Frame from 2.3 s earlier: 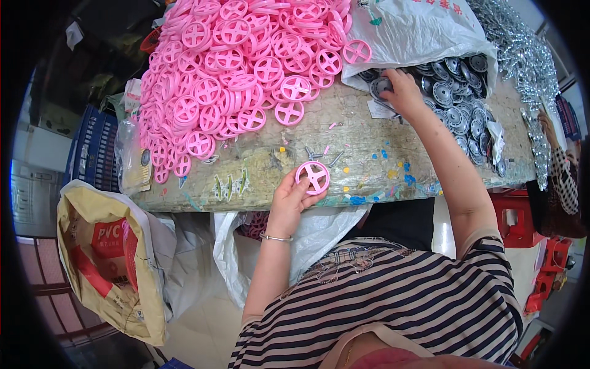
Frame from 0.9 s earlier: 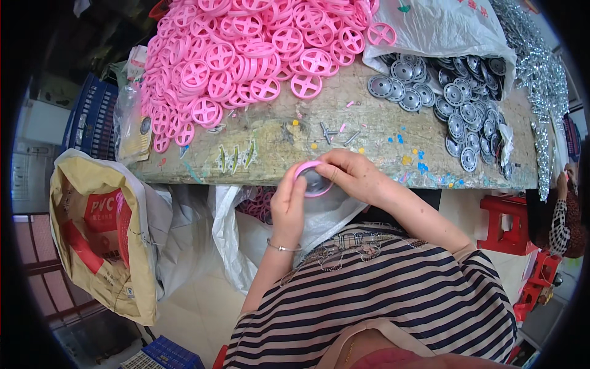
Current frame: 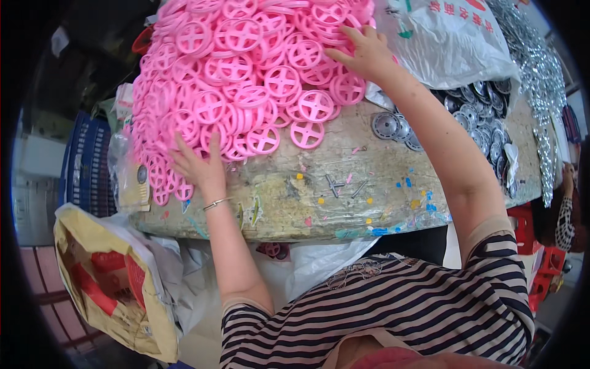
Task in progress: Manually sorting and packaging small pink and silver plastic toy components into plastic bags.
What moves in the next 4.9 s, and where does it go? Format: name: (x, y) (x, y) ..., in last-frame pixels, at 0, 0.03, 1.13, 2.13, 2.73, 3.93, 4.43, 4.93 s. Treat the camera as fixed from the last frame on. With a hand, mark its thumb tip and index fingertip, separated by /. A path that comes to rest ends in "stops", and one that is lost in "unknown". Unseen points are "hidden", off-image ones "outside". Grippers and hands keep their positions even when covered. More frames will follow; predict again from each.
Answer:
pink spoked wheel: hidden hidden (394, 102) (367, 201) (364, 203) (375, 213) (370, 209) (367, 204)
silver hubcap disc: hidden hidden hidden (439, 159) (376, 200) (374, 219) (370, 212) (366, 205)
left hand: (214, 136)/(178, 134) (215, 134)/(179, 131) (257, 148)/(243, 125) (358, 199)/(360, 193) (353, 204)/(351, 186) (366, 219)/(365, 202) (364, 219)/(364, 205) (355, 211)/(358, 197)
right hand: (330, 54)/(344, 28) (331, 55)/(343, 28) (405, 98)/(398, 80) (439, 169)/(447, 150) (393, 209)/(386, 193) (376, 217)/(374, 211) (376, 208)/(370, 202) (367, 212)/(365, 194)

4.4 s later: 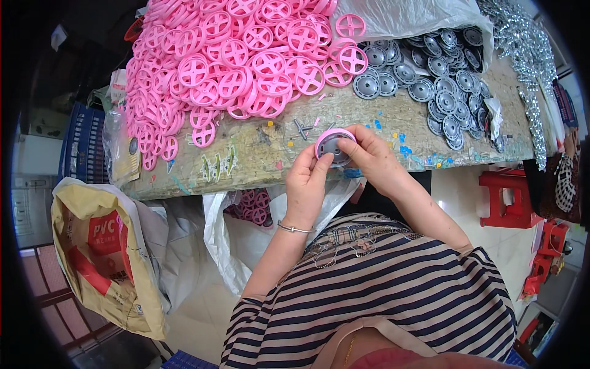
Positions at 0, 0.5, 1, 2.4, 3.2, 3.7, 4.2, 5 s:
pink spoked wheel: (336, 147) (332, 143) (253, 203) hidden hidden hidden hidden hidden
silver hubcap disc: (336, 149) (332, 144) (253, 204) hidden hidden hidden hidden hidden
pink spoked wheel: (353, 60) (353, 60) (353, 60) (330, 143) hidden hidden hidden hidden
pink spoked wheel: hidden hidden hidden hidden (310, 82) (319, 147) (323, 150) (325, 153)
silver hubcap disc: hidden hidden hidden (366, 81) (366, 81) (366, 81) (364, 81) (325, 154)
left hand: (329, 156)/(329, 143) (320, 148)/(324, 138) (241, 197)/(244, 193) (322, 149)/(324, 131) (249, 205)/(249, 202) (308, 146)/(312, 132) (313, 148)/(319, 139) (316, 156)/(319, 138)
right hand: (340, 144)/(336, 141) (333, 150)/(331, 134) (350, 97)/(353, 77) (343, 144)/(334, 120) (313, 94)/(312, 61) (335, 132)/(338, 100) (362, 83)/(370, 70) (327, 156)/(327, 146)

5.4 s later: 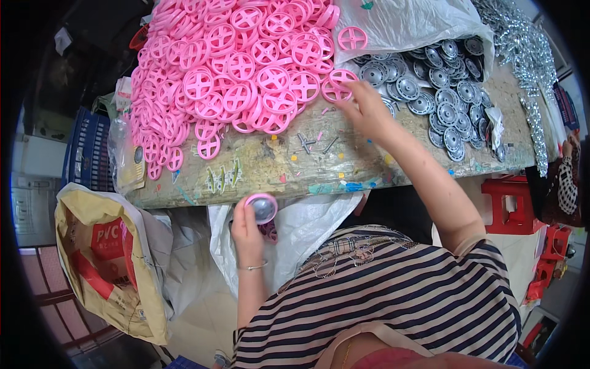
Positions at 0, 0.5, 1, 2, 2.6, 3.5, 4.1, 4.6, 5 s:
pink spoked wheel: (342, 83) (326, 107) (327, 159) (331, 172) (291, 203) hidden hidden hidden hidden
silver hubcap disc: (389, 108) (389, 108) (382, 112) (331, 175) (292, 204) hidden hidden hidden hidden
pink spoked wheel: hidden hidden hidden hidden hidden (318, 151) (321, 154) (330, 170) (258, 220)
silver hubcap disc: hidden hidden hidden hidden hidden hidden (342, 112) (330, 171) (258, 221)
left hand: (253, 205)/(254, 196) (288, 171)/(297, 161) (316, 161)/(323, 149) (324, 174)/(325, 155) (281, 203)/(281, 190) (311, 151)/(316, 143) (314, 158)/(317, 144) (322, 174)/(323, 155) (247, 215)/(250, 206)
right hand: (338, 105)/(340, 88) (340, 122)/(338, 111) (377, 121)/(382, 99) (336, 174)/(333, 162) (321, 162)/(320, 150) (334, 129)/(334, 121) (348, 111)/(344, 95) (332, 169)/(331, 163) (280, 146)/(282, 123)

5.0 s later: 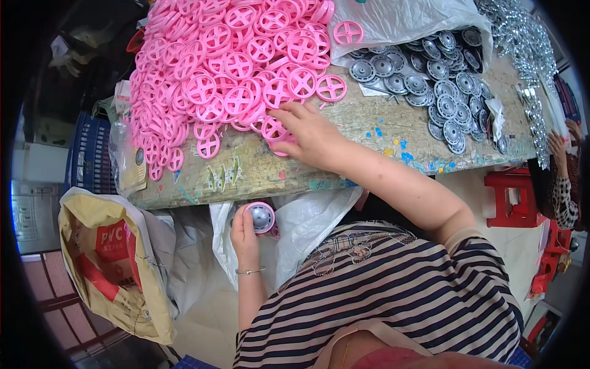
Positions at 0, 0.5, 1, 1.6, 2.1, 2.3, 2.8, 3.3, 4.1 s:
pink spoked wheel: (276, 127) (297, 148) (324, 152) (328, 153) (299, 181) (259, 212) (279, 205) (293, 195) hidden
silver hubcap disc: (383, 65) (383, 65) (382, 65) (329, 153) (299, 183) (258, 212) (278, 206) (292, 196) hidden
pink spoked wheel: hidden (285, 108) (285, 108) (285, 108) (285, 108) (285, 108) (285, 108) (285, 108) (312, 148)
left hand: (248, 212)/(251, 203) (290, 165)/(300, 153) (311, 155)/(318, 143) (324, 161)/(321, 142) (286, 184)/(285, 169) (249, 208)/(251, 201) (265, 199)/(272, 189) (295, 206)/(280, 183) (307, 155)/(311, 141)
right hand: (279, 142)/(280, 119) (307, 155)/(300, 136) (381, 72)/(389, 53) (334, 152)/(330, 131) (313, 155)/(314, 145) (291, 121)/(292, 102) (291, 157)/(289, 130) (312, 170)/(306, 155) (325, 169)/(321, 158)

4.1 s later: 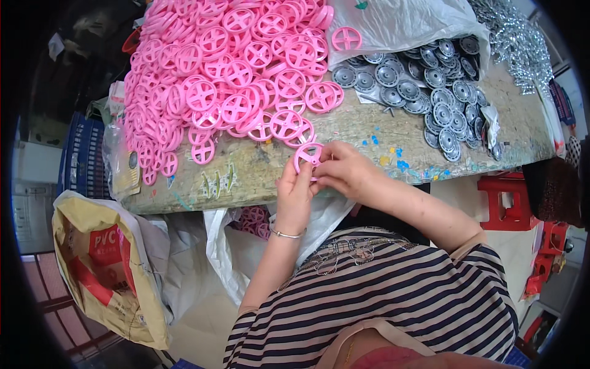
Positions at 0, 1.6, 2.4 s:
pink spoked wheel: (311, 159) (323, 176) hidden
silver hubcap disc: (344, 77) (323, 176) hidden
left hand: (304, 164)/(308, 149) (314, 176)/(311, 157) (262, 212)/(266, 204)
right hand: (322, 177)/(319, 166) (325, 176)/(326, 164) (322, 115)/(327, 81)

